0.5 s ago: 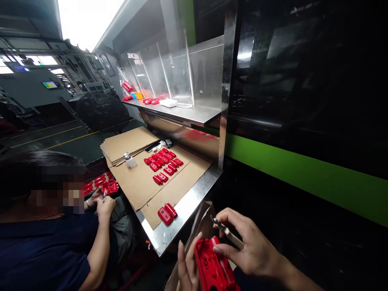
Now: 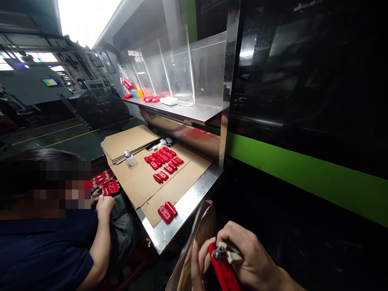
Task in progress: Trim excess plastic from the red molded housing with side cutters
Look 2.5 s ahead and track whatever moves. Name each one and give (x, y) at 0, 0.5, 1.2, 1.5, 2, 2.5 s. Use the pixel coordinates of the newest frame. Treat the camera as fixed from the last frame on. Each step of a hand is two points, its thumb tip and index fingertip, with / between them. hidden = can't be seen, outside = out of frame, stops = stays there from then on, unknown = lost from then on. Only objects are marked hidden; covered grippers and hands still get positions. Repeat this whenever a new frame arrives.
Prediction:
red molded plastic housing: hidden (190, 263) (196, 265) (195, 275) (198, 278) (200, 278)
side cutters with cream handles: (226, 253) (255, 201) (225, 248) (205, 259) (203, 266) (202, 265)
right hand: (220, 254)/(220, 252) (253, 206)/(255, 200) (223, 259)/(215, 233) (203, 274)/(198, 238) (198, 283)/(198, 247) (198, 280)/(205, 253)

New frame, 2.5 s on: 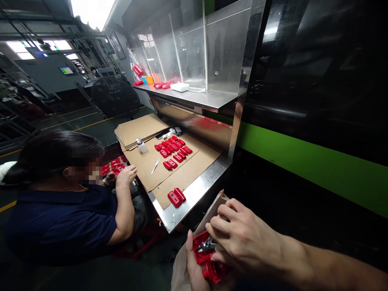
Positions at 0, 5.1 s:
red molded plastic housing: (208, 256) (159, 171)
red molded plastic housing: (176, 197) (214, 234)
side cutters with cream handles: (211, 245) (225, 243)
left hand: (197, 229)/(210, 229) (207, 250)/(205, 217)
right hand: (207, 257)/(214, 235) (230, 247)/(224, 220)

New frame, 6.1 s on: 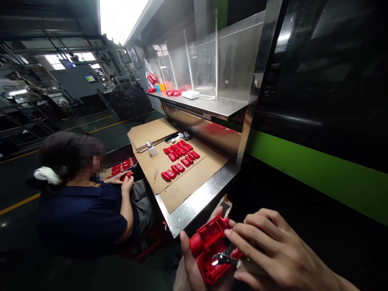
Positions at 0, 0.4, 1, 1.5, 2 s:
red molded plastic housing: (213, 247) (214, 258) (217, 262) stops
side cutters with cream handles: (232, 260) (229, 278) (231, 285) (229, 283) (228, 280)
left hand: (187, 231)/(216, 212) (187, 238)/(214, 212) (188, 241)/(214, 212) (190, 241)/(220, 215) (196, 235)/(232, 222)
right hand: (235, 264)/(228, 234) (231, 286)/(223, 254) (236, 290)/(226, 258) stops

